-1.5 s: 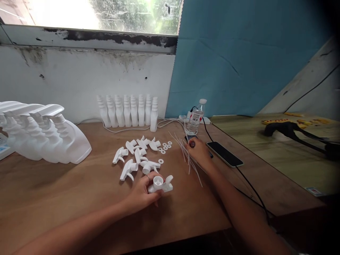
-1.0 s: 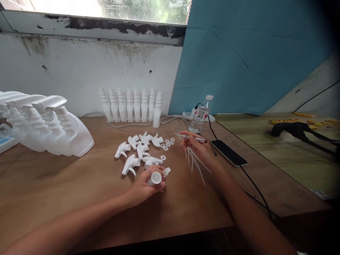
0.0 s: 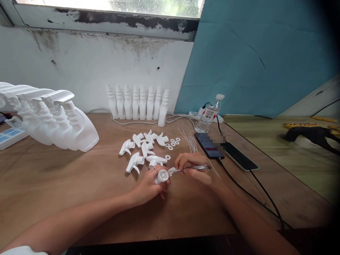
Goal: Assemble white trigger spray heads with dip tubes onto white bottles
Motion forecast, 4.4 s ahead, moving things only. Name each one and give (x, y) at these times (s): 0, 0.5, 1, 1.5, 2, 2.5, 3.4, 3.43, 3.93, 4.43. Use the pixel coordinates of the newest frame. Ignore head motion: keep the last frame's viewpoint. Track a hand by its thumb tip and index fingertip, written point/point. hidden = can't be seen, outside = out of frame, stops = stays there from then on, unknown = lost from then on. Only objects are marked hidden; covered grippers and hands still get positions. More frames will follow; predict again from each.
white trigger spray head: (164, 176) (165, 178) (165, 177) (168, 183) (166, 180) (166, 181) (168, 186) (168, 187) (165, 189) (158, 175)
small clear-handled screwdriver: (192, 168) (196, 186) (192, 169) (191, 168) (184, 166) (181, 167) (194, 148) (193, 148) (184, 153) (176, 155)
left hand: (172, 182)/(170, 176) (172, 185)/(171, 182) (171, 187)/(168, 185) (173, 192)/(170, 188) (174, 189)/(170, 185) (175, 188)/(168, 185) (176, 200)/(174, 188) (176, 202)/(174, 188) (169, 197)/(171, 188) (158, 181)/(163, 176)
right hand: (185, 170)/(183, 174) (180, 183)/(189, 190) (185, 170)/(187, 175) (187, 169)/(188, 173) (185, 164)/(186, 165) (180, 163)/(181, 164) (188, 146)/(190, 146) (187, 147)/(189, 146) (181, 151)/(182, 153) (171, 152)/(169, 155)

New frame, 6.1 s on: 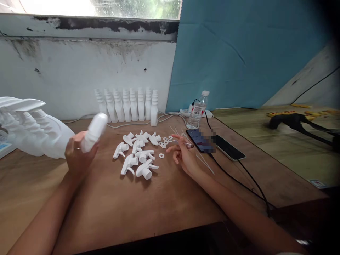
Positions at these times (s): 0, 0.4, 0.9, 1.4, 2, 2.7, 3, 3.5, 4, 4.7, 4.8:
small clear-handled screwdriver: (183, 144) (173, 157) (173, 151) (193, 155) (215, 128) (200, 132) (196, 138) (188, 148) (180, 159) (176, 161) (176, 161)
white plastic bottle: (89, 140) (116, 146) (121, 146) (144, 141) (131, 110) (146, 114) stops
white trigger spray head: (99, 123) (161, 167) (166, 157) (187, 135) (195, 134) (190, 139) (176, 148) (163, 172) (164, 171) (165, 179) (164, 179)
thin white dip tube: hidden hidden hidden hidden (165, 109) (167, 116) (175, 106) (179, 122) (200, 125) (184, 130) (183, 128)
left hand: (97, 142)/(87, 135) (121, 152)/(127, 151) (126, 153)/(134, 149) (136, 145)/(141, 133) (130, 115)/(124, 108) (146, 119)/(139, 112) (151, 139)/(148, 131) (167, 177)/(161, 168) (167, 177)/(162, 166) (168, 174)/(169, 175) (167, 173)/(169, 175)
right hand: (180, 137)/(171, 138) (165, 164)/(161, 153) (160, 163)/(161, 161) (185, 149)/(186, 159) (190, 135)/(194, 129) (185, 137)/(184, 133) (176, 143)/(178, 140) (167, 158)/(167, 163) (169, 156)/(170, 164) (167, 157)/(173, 168) (166, 156)/(173, 167)

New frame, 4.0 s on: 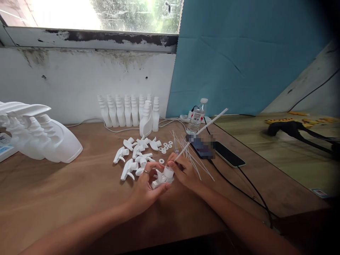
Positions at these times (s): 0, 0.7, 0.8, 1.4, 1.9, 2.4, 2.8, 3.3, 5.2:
small clear-handled screwdriver: (180, 165) (176, 167) (176, 166) hidden hidden (192, 147) (180, 166) (185, 171) (187, 178)
white trigger spray head: (164, 177) (165, 185) (165, 185) (167, 193) (169, 193) (157, 187) (159, 186) (163, 192) (161, 189)
thin white dip tube: (199, 132) (184, 136) (183, 134) (182, 124) (188, 145) hidden hidden hidden hidden
left hand: (167, 183)/(162, 171) (168, 179)/(169, 181) (167, 179)/(169, 181) (173, 196)/(173, 199) (175, 202)/(176, 187) (169, 192)/(168, 186) (171, 189)/(168, 190) (170, 197)/(168, 198) (167, 192)/(163, 193)
right hand: (169, 162)/(170, 170) (167, 162)/(173, 173) (166, 162)/(173, 173) (174, 148)/(179, 159) (187, 147)/(193, 153) (185, 143)/(183, 148) (174, 164)/(174, 172) (173, 172)/(177, 182) (175, 177)/(179, 186)

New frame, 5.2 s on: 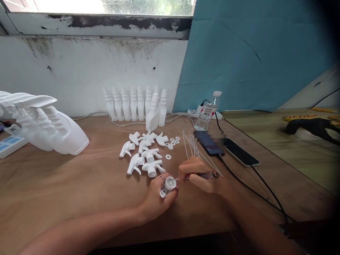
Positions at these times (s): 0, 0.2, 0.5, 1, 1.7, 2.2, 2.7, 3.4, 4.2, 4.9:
small clear-handled screwdriver: (200, 176) (201, 178) (191, 169) (187, 168) (189, 167) (183, 167) (179, 170) (187, 150) (189, 146) (189, 145)
white trigger spray head: (169, 186) (170, 187) (169, 185) (170, 188) (171, 188) (172, 192) (171, 190) (131, 147) (118, 143) (118, 142)
left hand: (176, 189)/(172, 190) (175, 190)/(173, 191) (174, 190)/(173, 189) (175, 191)/(172, 192) (174, 195)/(171, 194) (175, 199)/(175, 198) (179, 196)/(176, 195) (138, 147)/(134, 140) (121, 139)/(122, 137) (121, 138)/(122, 138)
right hand: (186, 175)/(190, 184) (187, 177)/(192, 187) (182, 167)/(174, 169) (179, 166)/(180, 175) (182, 161)/(186, 170) (176, 160)/(181, 165) (170, 163)/(176, 168) (182, 146)/(182, 146) (182, 142)/(180, 144) (180, 141)/(178, 147)

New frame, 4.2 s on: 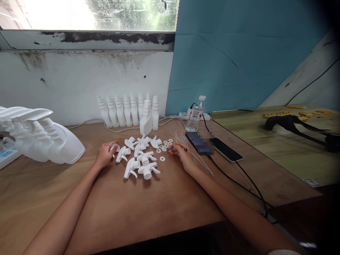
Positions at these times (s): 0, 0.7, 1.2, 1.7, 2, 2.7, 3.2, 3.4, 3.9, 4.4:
small clear-handled screwdriver: (180, 147) (180, 146) (180, 147) (182, 151) (182, 153) (183, 141) (180, 112) (175, 105) (290, 72) (239, 86)
white plastic bottle: (67, 145) (67, 145) (67, 145) (66, 140) (67, 143) (97, 126) (124, 110) (131, 123) (117, 118) (135, 120)
white trigger spray head: (38, 115) (38, 115) (38, 115) (37, 116) (37, 116) (111, 120) (173, 124) (172, 115) (247, 80) (212, 104)
thin white dip tube: hidden hidden hidden hidden hidden hidden hidden hidden (213, 17) (198, 60)
left hand: (117, 145)/(118, 143) (116, 144)/(118, 143) (115, 143)/(117, 143) (78, 144)/(58, 141) (78, 148)/(54, 150) unknown
right hand: (173, 144)/(172, 146) (171, 143)/(170, 149) (173, 141)/(171, 147) (174, 144)/(172, 152) (173, 145)/(172, 154) (184, 125)/(168, 136) (162, 119)/(166, 118) (165, 122)/(166, 120) (234, 83)/(255, 68) (212, 93)/(212, 90)

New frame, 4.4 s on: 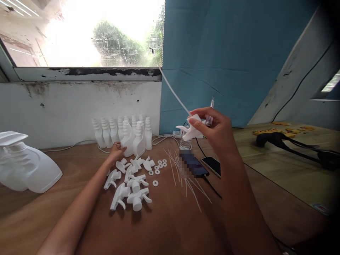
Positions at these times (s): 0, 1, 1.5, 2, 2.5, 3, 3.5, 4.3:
small clear-handled screwdriver: (211, 113) (153, 186) (169, 170) (181, 159) (163, 192) (165, 201) (166, 197) (160, 196)
white trigger spray head: (191, 128) (134, 201) (140, 220) (133, 208) (130, 206) (132, 208) (134, 213) (132, 216)
thin white dip tube: (174, 93) (165, 153) (181, 143) hidden hidden hidden hidden hidden
left hand: (127, 146)/(122, 144) (137, 196)/(126, 196) (144, 226)/(142, 205) (138, 216)/(143, 195) (140, 215)/(141, 200) (142, 215)/(142, 202) (141, 220)/(144, 207) (137, 224)/(144, 211)
right hand: (190, 119)/(190, 116) (139, 188)/(148, 197) (179, 159)/(188, 164) (175, 158)/(178, 163) (154, 190)/(155, 200) (160, 206)/(156, 209) (159, 196)/(160, 210) (161, 192)/(160, 200)

